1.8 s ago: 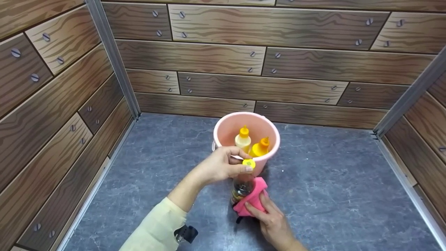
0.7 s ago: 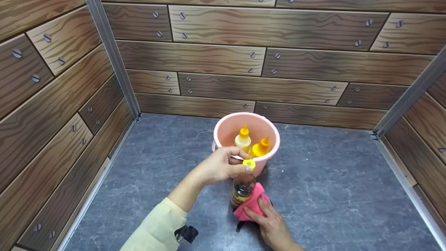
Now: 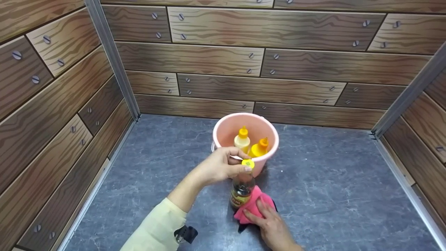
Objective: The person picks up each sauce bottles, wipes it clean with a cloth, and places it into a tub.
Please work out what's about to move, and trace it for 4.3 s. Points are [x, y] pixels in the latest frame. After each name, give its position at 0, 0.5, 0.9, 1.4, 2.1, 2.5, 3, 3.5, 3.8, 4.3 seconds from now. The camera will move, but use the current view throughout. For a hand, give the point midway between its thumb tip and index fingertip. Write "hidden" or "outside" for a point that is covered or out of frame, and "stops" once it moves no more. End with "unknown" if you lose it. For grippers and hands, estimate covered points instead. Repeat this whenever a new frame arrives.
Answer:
pink cloth: [254, 206] [258, 208] [272, 197] [277, 190] [274, 186] [262, 181] [252, 178] [251, 180] [251, 182] [250, 187]
right hand: [256, 218] [257, 219] [275, 206] [284, 200] [282, 196] [271, 191] [259, 187] [255, 189] [255, 192] [255, 197]

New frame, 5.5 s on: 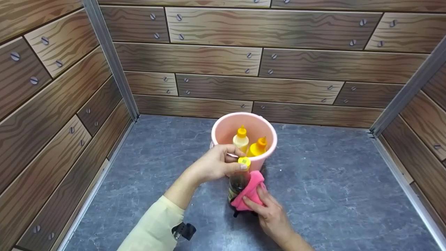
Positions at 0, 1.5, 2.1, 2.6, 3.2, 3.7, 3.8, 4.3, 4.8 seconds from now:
pink cloth: [249, 192] [249, 200] [251, 202] [254, 204] [268, 193] [277, 183] [277, 181] [261, 176] [251, 174]
right hand: [255, 204] [253, 212] [253, 214] [255, 214] [273, 202] [284, 193] [283, 191] [268, 185] [256, 183]

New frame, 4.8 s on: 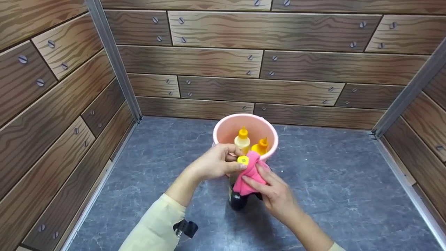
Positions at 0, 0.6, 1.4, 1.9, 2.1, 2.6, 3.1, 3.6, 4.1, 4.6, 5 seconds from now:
pink cloth: [252, 174] [250, 177] [249, 182] [249, 185] [249, 186] [249, 188] [250, 191] [250, 194] [250, 197] [253, 201] [258, 205]
right hand: [257, 184] [255, 186] [254, 193] [255, 196] [256, 197] [255, 199] [256, 201] [256, 205] [256, 208] [256, 211] [258, 213]

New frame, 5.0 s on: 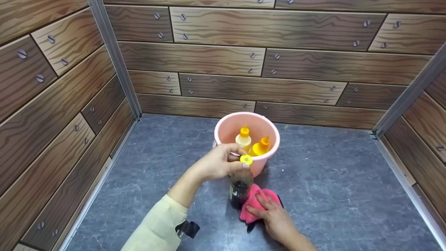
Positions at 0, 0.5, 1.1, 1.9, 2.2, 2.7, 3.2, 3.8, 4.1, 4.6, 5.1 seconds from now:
dark sauce bottle with yellow cap: [240, 185] [241, 185] [241, 185] [241, 185] [243, 186] [244, 178] [248, 160] [242, 131] [236, 116] [230, 114] [230, 123]
pink cloth: [259, 204] [284, 194] [298, 189] [299, 189] [299, 189] [299, 189] [300, 188] [302, 187] stops
left hand: [254, 165] [254, 166] [254, 165] [255, 166] [253, 163] [249, 149] [248, 127] [238, 98] [229, 84] [230, 88] [235, 97]
right hand: [259, 212] [282, 200] [288, 192] [292, 192] [292, 192] [292, 192] [292, 191] [294, 190] stops

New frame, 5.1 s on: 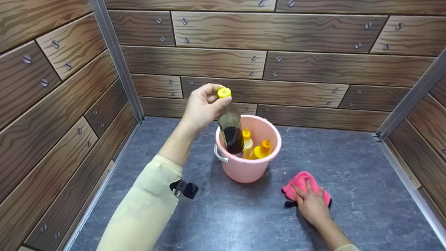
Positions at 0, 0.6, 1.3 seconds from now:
dark sauce bottle with yellow cap: [231, 125] [232, 130] [233, 136]
left hand: [236, 100] [241, 108] [243, 117]

